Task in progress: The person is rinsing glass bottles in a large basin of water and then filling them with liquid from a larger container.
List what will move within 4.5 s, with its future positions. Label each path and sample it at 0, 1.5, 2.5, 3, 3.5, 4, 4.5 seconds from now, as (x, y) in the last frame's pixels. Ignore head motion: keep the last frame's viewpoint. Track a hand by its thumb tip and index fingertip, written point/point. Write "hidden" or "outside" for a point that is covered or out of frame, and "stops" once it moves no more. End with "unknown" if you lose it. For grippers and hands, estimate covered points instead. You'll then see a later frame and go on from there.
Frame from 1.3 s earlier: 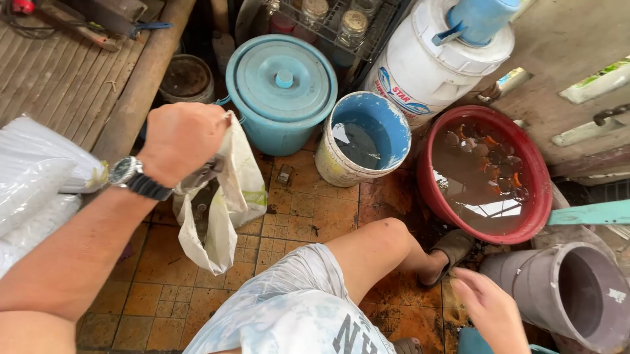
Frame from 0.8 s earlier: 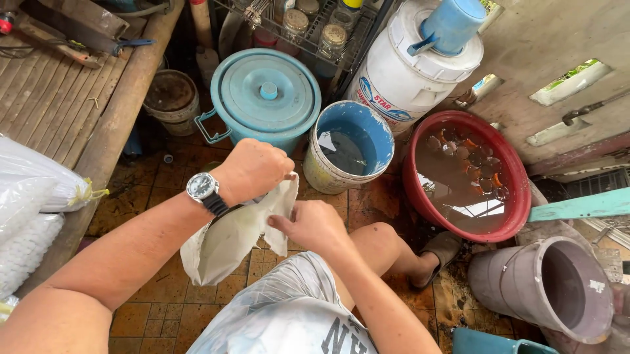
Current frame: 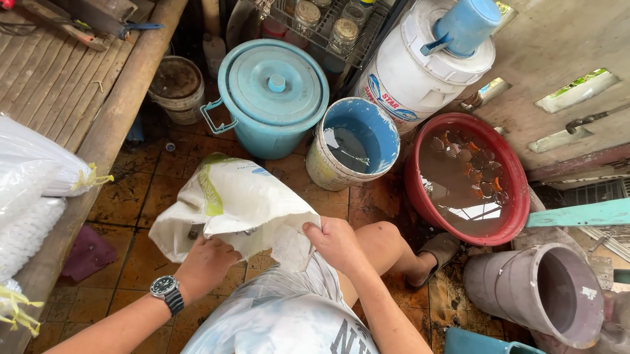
white woven sack of glass bottles: (236, 208) (248, 226) (259, 220) (254, 225) (263, 226) (252, 213) (242, 184)
left hand: (225, 261)/(240, 258) (222, 196)/(217, 198) (240, 211)/(250, 196) (187, 176)/(204, 168) (262, 243)/(268, 190) (246, 211)/(251, 217) (189, 154)/(190, 163)
right hand: (309, 225)/(328, 237) (331, 232)/(346, 246) (337, 214)/(346, 232) (335, 214)/(351, 233) (299, 230)/(301, 245) (346, 247)/(338, 246) (459, 300)/(454, 305)

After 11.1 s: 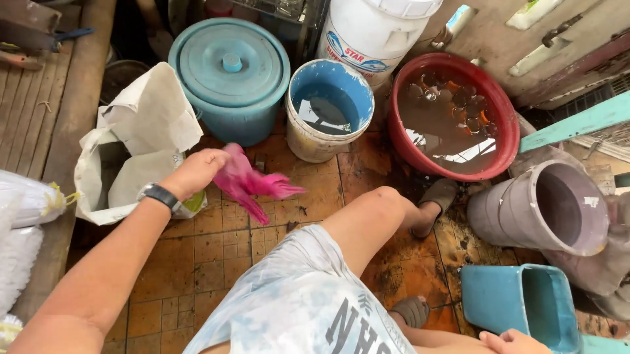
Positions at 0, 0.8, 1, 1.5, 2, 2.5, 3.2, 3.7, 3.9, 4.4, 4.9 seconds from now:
pink cloth: (248, 183) (275, 188) (282, 175) (326, 160) (531, 183) outside (623, 287) (553, 297) (540, 339) outside (531, 319)
left hand: (221, 159)/(209, 163) (257, 155)/(263, 155) (277, 140)/(280, 140) (323, 122)/(329, 130) (554, 108)/(563, 122) outside outside (496, 215)/(493, 211) (489, 299)/(490, 302) outside (510, 309)/(511, 316)
right hand: (497, 335)/outside (493, 352)/outside outside outside outside (603, 335)/(570, 319) outside outside outside outside outside

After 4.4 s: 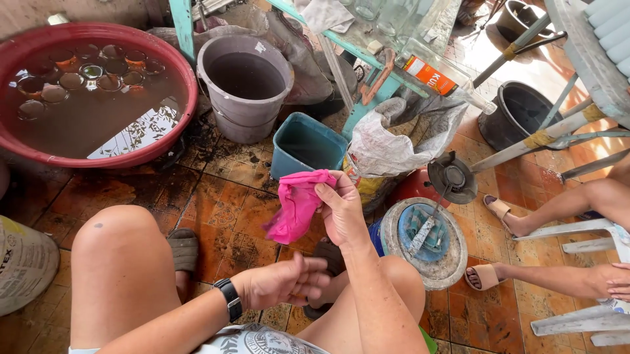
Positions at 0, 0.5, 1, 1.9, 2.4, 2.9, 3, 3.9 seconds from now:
pink cloth: (298, 204) (270, 198) (256, 196) (247, 190) (267, 209) (260, 209) (257, 210) (249, 198)
left hand: (299, 249)/(327, 266) (260, 205)/(272, 202) (249, 204)/(254, 194) (272, 230)/(271, 232) (274, 224)/(271, 205) (246, 199)/(247, 198) (245, 197)/(246, 196) (269, 216)/(263, 194)
right hand: (318, 186)/(324, 177) (315, 209)/(320, 193) (297, 203)/(300, 187) (299, 198)/(294, 214) (283, 206)/(289, 203) (284, 239)/(284, 227) (285, 229)/(286, 220) (260, 212)/(269, 201)

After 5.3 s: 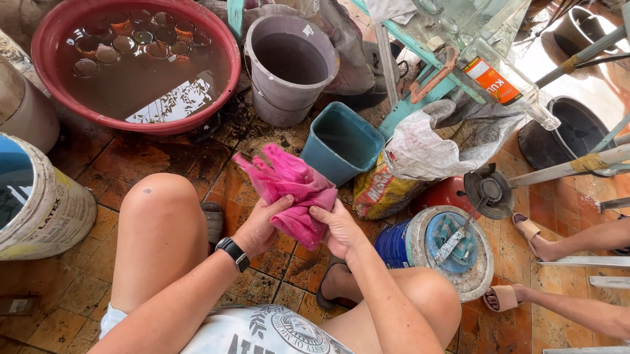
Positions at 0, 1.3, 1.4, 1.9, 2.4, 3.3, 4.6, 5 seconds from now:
pink cloth: (292, 195) (313, 232) (307, 222) (299, 223) (299, 237) (302, 249) (307, 244) (311, 248)
left hand: (296, 195)/(294, 185) (306, 238)/(308, 231) (305, 223)/(303, 219) (306, 226)/(309, 211) (300, 219)/(302, 217) (310, 238)/(307, 230) (312, 235)/(299, 232) (306, 239)/(316, 241)
right hand: (306, 207)/(319, 188) (315, 210)/(314, 211) (330, 195)/(317, 210) (305, 246)/(311, 237) (309, 252)/(317, 246) (301, 253)/(307, 247) (309, 246)/(314, 242) (309, 251)/(314, 244)

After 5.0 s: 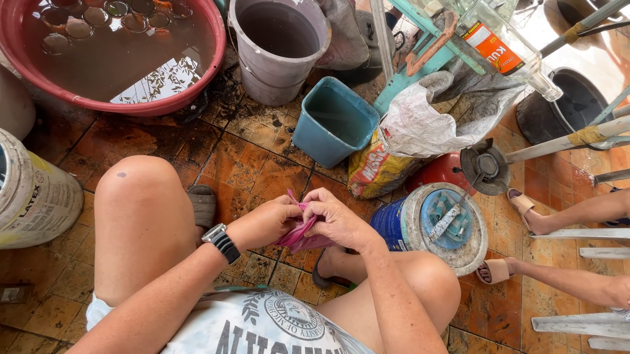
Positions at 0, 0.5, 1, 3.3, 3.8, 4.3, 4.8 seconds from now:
pink cloth: (300, 229) (295, 217) (289, 216) hidden hidden hidden hidden
left hand: (295, 221)/(306, 222) (297, 218)/(293, 226) (270, 208)/(274, 198) unknown
right hand: (298, 232)/(304, 226) (291, 239)/(296, 232) (290, 207)/(289, 192) (300, 183)/(293, 178) (315, 175)/(326, 194) (321, 192)/(322, 191) (402, 208)/(393, 212)

